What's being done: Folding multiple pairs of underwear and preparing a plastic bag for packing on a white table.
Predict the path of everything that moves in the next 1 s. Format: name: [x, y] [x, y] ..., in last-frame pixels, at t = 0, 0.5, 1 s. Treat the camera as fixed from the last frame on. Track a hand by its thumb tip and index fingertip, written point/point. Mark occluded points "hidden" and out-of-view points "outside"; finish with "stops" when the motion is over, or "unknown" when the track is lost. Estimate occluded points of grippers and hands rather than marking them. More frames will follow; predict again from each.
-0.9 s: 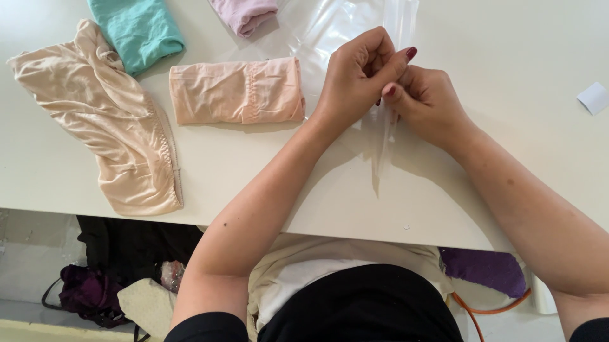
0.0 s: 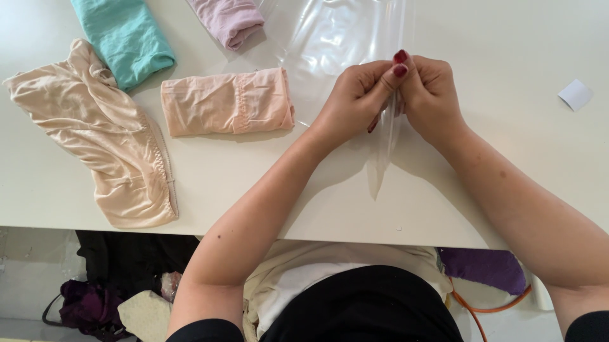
left hand: [404, 68]/[394, 102] [393, 64]/[382, 109] [341, 42]/[341, 62]
right hand: [400, 56]/[403, 99] [404, 54]/[404, 108] [426, 41]/[422, 93]

